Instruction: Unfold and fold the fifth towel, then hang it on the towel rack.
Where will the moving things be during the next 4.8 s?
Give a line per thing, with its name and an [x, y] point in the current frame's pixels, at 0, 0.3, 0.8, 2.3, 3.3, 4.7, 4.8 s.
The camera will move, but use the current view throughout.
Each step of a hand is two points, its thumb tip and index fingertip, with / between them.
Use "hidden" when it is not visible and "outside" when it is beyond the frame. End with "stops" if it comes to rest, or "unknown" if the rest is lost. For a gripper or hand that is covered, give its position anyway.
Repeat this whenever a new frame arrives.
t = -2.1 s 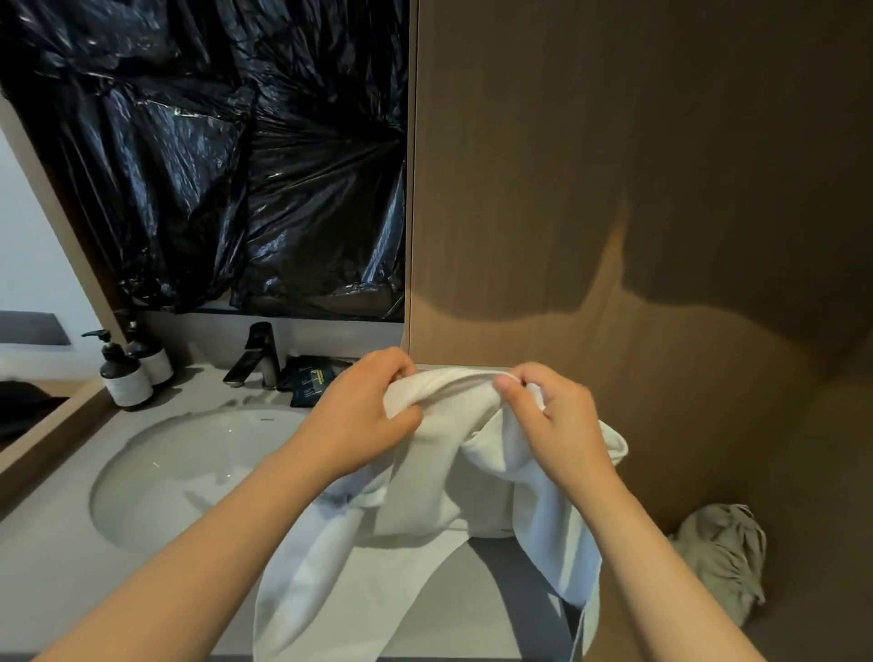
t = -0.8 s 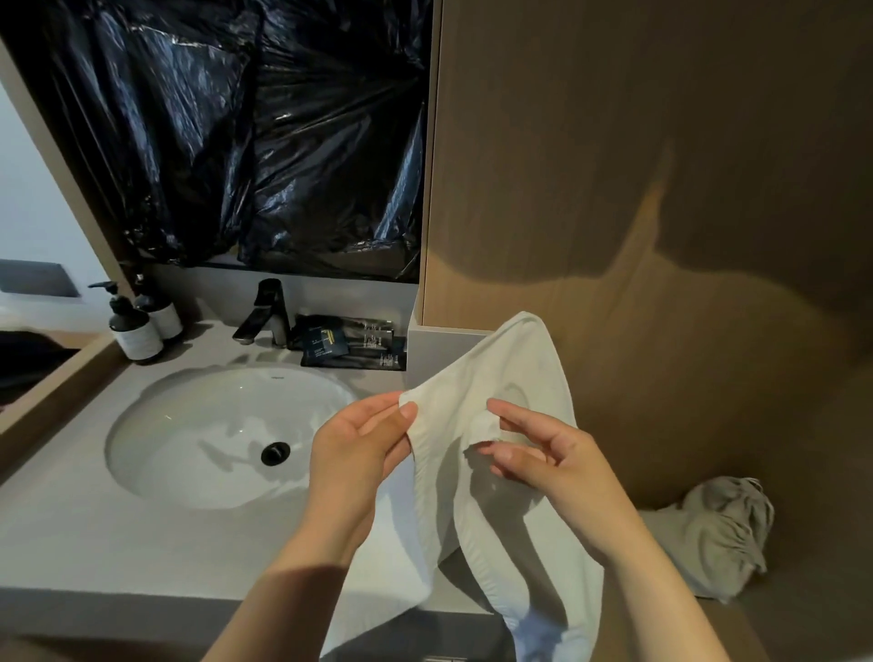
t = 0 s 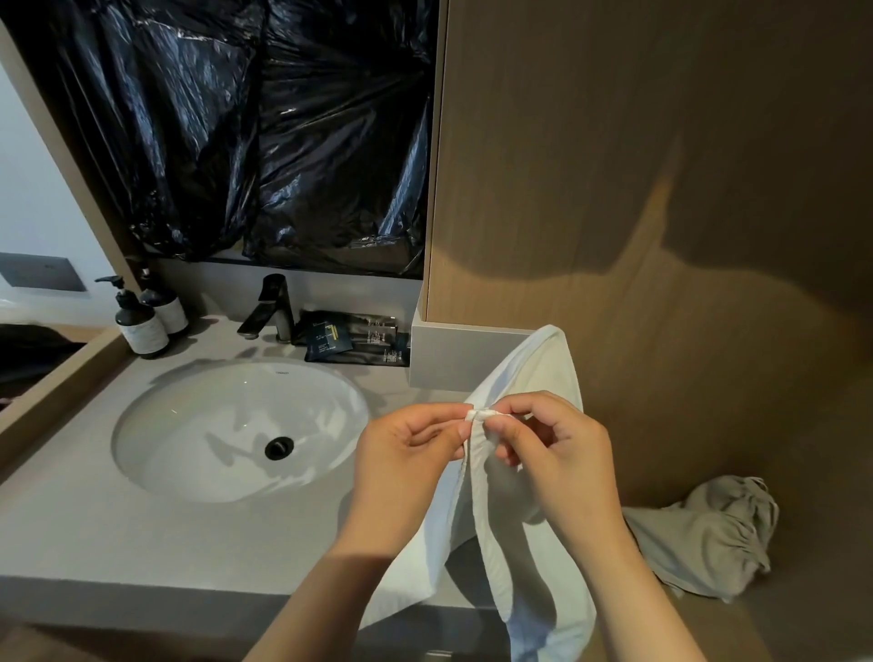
white towel: [488, 502] [492, 505] [488, 499] [506, 377] [487, 330] [483, 474] [481, 479]
left hand: [466, 422]/[476, 405] [469, 423]/[481, 405] [464, 428]/[473, 407] [363, 176]/[373, 164] [314, 111]/[317, 75] [461, 401]/[456, 386] [454, 409]/[451, 397]
right hand: [492, 413]/[486, 414] [488, 415]/[485, 414] [482, 418]/[480, 417] [663, 237]/[719, 264] [681, 162]/[736, 166] [516, 367]/[513, 378] [504, 377]/[495, 374]

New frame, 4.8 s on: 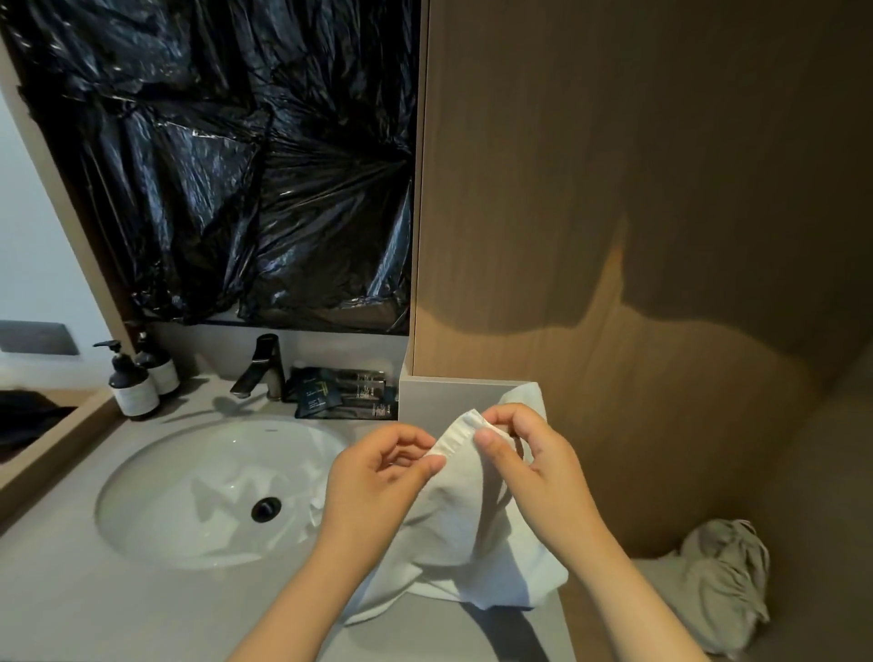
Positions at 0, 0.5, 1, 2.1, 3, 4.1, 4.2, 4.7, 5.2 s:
white towel: [464, 525] [469, 525] [481, 503] [466, 529] [478, 562] [471, 567] [470, 568] [469, 529] [461, 523]
left hand: [438, 460]/[435, 448] [442, 481]/[446, 487] [405, 483]/[404, 496] [416, 421]/[403, 445] [393, 517]/[364, 543] [340, 498]/[323, 512] [334, 493]/[323, 508] [347, 412]/[339, 424] [351, 397]/[317, 413]
right hand: [481, 428]/[474, 426] [494, 405]/[484, 420] [529, 339]/[521, 354] [632, 365]/[613, 387] [643, 405]/[628, 423] [662, 436]/[651, 447] [663, 437]/[653, 451] [694, 417]/[679, 429] [694, 420]/[678, 430]

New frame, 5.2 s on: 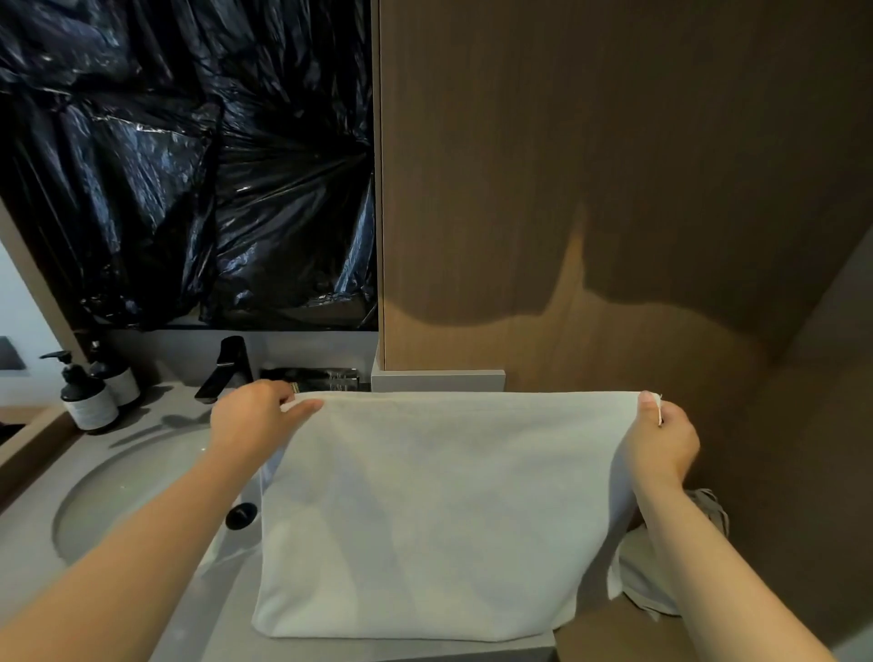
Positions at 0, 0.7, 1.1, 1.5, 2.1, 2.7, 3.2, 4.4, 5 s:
white towel: [436, 512] [436, 524] [433, 536] [416, 554] [409, 571] [434, 568] [471, 514] [518, 350] [483, 304]
left hand: [320, 395]/[286, 413] [307, 412]/[287, 422] [358, 408]/[354, 406] [414, 421]/[397, 410] [392, 464]/[388, 462] [416, 474]/[409, 471] [420, 457]/[421, 466] [344, 185]/[349, 197] [299, 98]/[309, 105]
right hand: [652, 396]/[639, 407] [637, 403]/[621, 420] [597, 421]/[592, 436] [459, 451]/[452, 421] [442, 442]/[435, 460] [456, 410]/[451, 424] [508, 337]/[503, 349] [752, 127]/[715, 163] [759, 91]/[729, 115]

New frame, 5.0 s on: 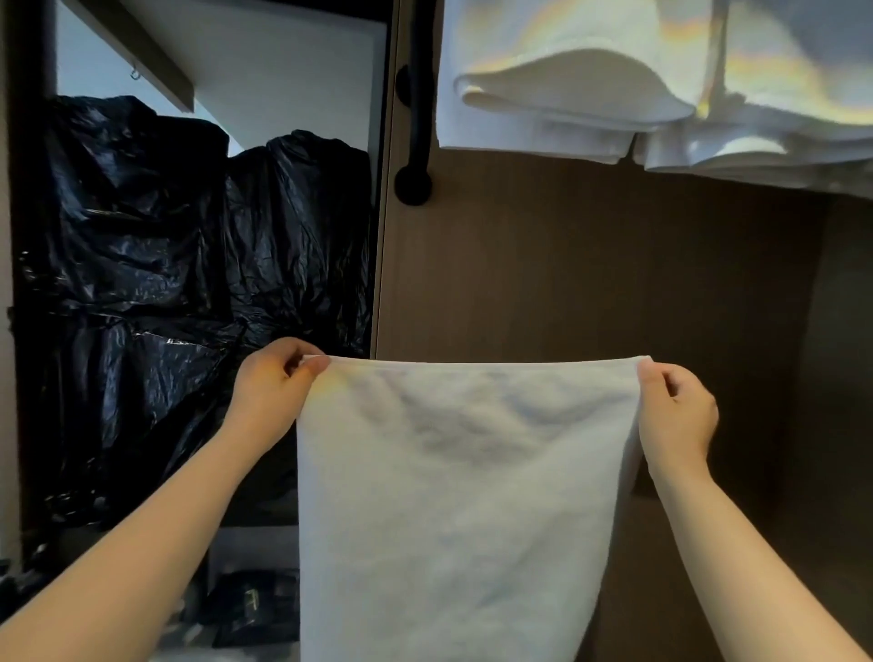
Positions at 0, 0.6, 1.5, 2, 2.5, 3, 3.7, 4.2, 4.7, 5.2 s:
white towel: [464, 525] [472, 586] outside outside outside outside outside outside outside outside
left hand: [319, 354]/[326, 357] [310, 386]/[314, 398] [357, 588]/[350, 618] outside outside outside outside/[394, 661] [313, 633]/[312, 594] [313, 510]/[307, 493] [389, 490]/[373, 477]
right hand: [651, 359]/[636, 370] [695, 417]/[669, 436] [581, 604]/[574, 621] outside outside outside/[445, 650] outside/[450, 655] outside [466, 518]/[499, 506] [444, 536]/[455, 517]

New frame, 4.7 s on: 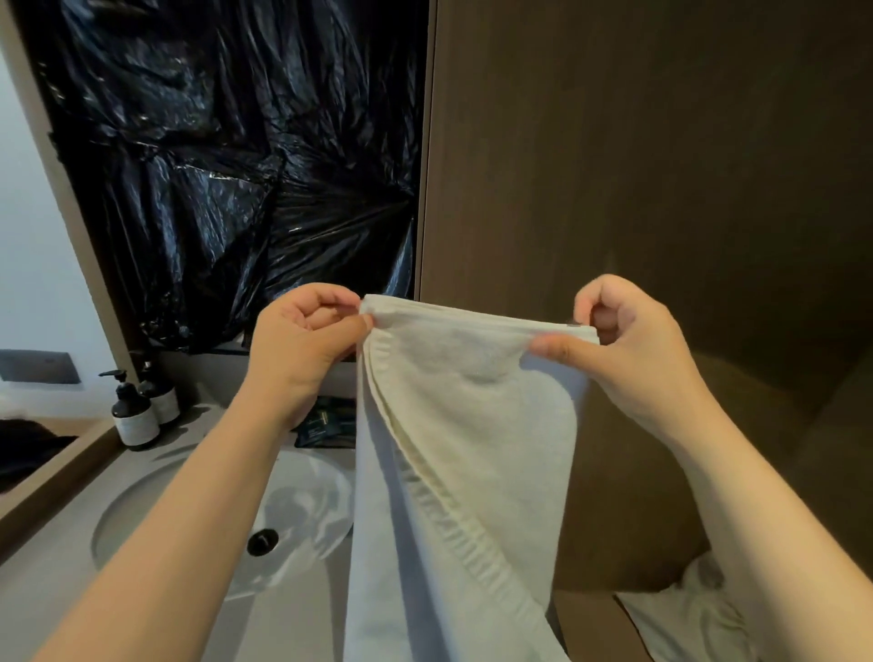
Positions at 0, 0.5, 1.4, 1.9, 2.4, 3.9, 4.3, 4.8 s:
white towel: [457, 498] [450, 466] [445, 469] [458, 470] [399, 502] [465, 617] [437, 623] [429, 623]
left hand: [369, 322]/[362, 304] [447, 303]/[431, 283] [428, 379]/[423, 354] [411, 392]/[412, 409] [396, 368]/[408, 378] outside/[333, 655] outside outside
right hand: [529, 333]/[566, 325] [505, 348]/[516, 336] [459, 302]/[474, 321] [485, 294]/[497, 323] [517, 366]/[521, 404] [458, 624]/[455, 602] outside outside

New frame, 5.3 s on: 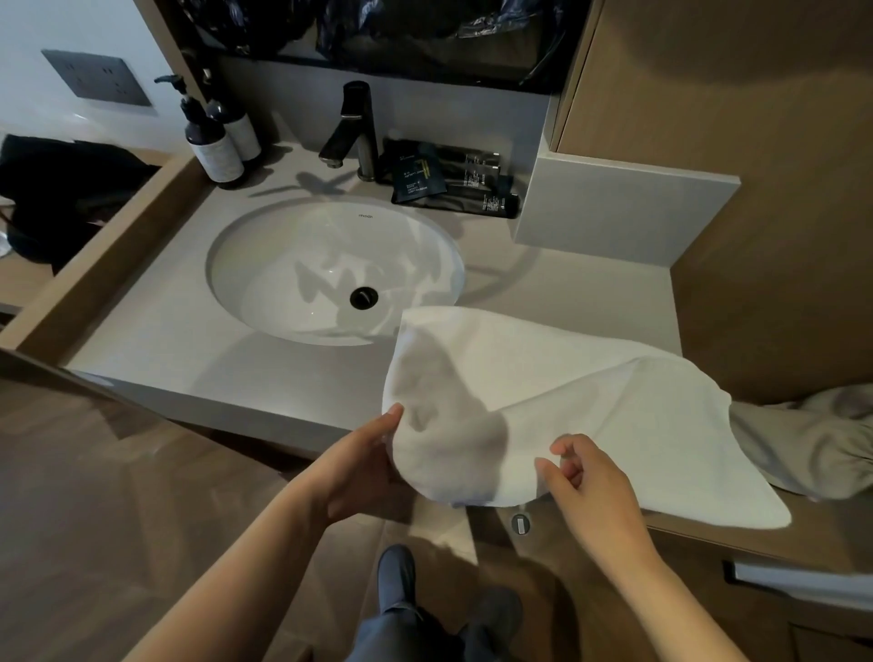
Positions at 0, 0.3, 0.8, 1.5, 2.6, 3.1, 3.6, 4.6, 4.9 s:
left hand: [405, 405]/[436, 423] [386, 418]/[394, 426] [381, 421]/[388, 414] [377, 448]/[385, 410] [379, 363]/[377, 388] [379, 353]/[387, 366] [379, 368]/[375, 398] [397, 328]/[388, 347] [392, 325]/[389, 343]
right hand: [540, 457]/[550, 450] [538, 457]/[550, 451] [522, 467]/[555, 453] [514, 348]/[514, 343] [476, 352]/[489, 336] [514, 331]/[508, 334] [506, 326]/[510, 334] [586, 349]/[586, 347] [576, 337]/[579, 335]

